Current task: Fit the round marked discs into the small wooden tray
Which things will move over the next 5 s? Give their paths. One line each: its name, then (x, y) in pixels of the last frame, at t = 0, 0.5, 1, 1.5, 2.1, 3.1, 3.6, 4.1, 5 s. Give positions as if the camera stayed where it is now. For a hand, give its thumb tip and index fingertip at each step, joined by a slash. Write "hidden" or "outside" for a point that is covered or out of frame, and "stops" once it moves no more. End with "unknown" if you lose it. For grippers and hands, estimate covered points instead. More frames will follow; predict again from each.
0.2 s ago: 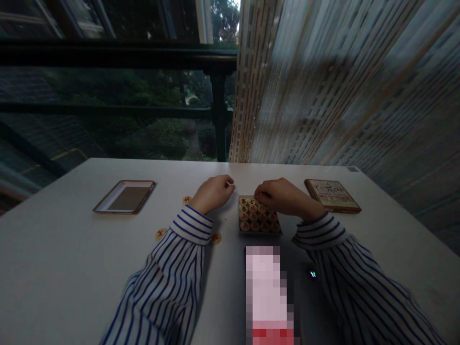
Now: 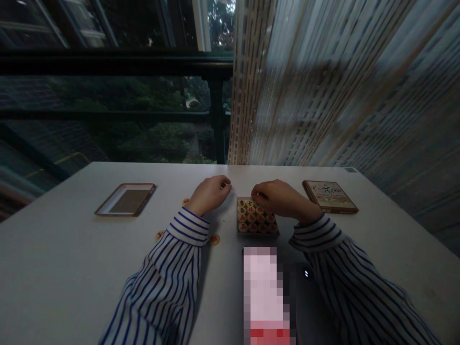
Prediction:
round wooden disc with red marking: (214, 240) (214, 240) (214, 240) (214, 238) (215, 236) (220, 216) (226, 213) (234, 203) (245, 190)
left hand: (231, 185)/(231, 185) (230, 185)/(230, 187) (221, 213)/(223, 214) (220, 249)/(220, 232) (218, 242)/(219, 235) (224, 221)/(224, 210) (232, 217)/(227, 206) (240, 208)/(235, 199) (244, 188)/(244, 185)
right hand: (256, 196)/(255, 198) (249, 202)/(249, 205) (246, 206)/(244, 208) (243, 228)/(235, 224) (243, 228)/(238, 226) (242, 220)/(240, 219) (238, 208)/(235, 207) (243, 202)/(237, 198) (250, 189)/(244, 186)

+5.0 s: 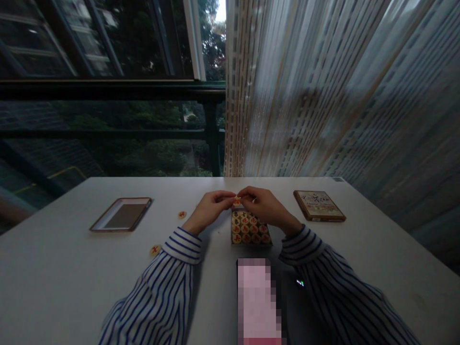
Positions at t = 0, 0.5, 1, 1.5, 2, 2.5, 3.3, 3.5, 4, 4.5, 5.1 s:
round wooden disc with red marking: (237, 201) (234, 204) (234, 205) (235, 203) (235, 207) (236, 215) (236, 219) stops
left hand: (236, 200)/(237, 197) (234, 201)/(235, 201) (237, 204)/(235, 203) (234, 202)/(235, 200) (234, 206)/(236, 206) (230, 208)/(233, 210) (230, 214)/(232, 212) (230, 214)/(232, 212) (230, 217)/(233, 213) (231, 224)/(234, 213) (229, 228)/(234, 212)
right hand: (242, 200)/(237, 198) (238, 207)/(234, 203) (237, 209)/(231, 204) (237, 206)/(233, 202) (237, 210)/(234, 206) (237, 218)/(236, 213) (238, 222)/(236, 216) stops

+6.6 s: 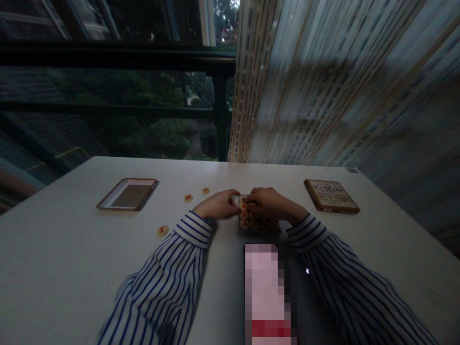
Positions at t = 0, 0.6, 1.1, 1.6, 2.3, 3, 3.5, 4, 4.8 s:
left hand: (239, 212)/(242, 198) (239, 212)/(242, 198) (239, 209)/(241, 195) (228, 188)/(227, 180) (205, 174)/(204, 175) (206, 189)/(204, 180) (208, 190)/(205, 191) stops
right hand: (248, 206)/(245, 205) (248, 207)/(245, 205) (248, 206)/(246, 204) (255, 186)/(251, 187) (251, 182)/(248, 180) (225, 166)/(222, 164) (223, 177)/(221, 175) stops

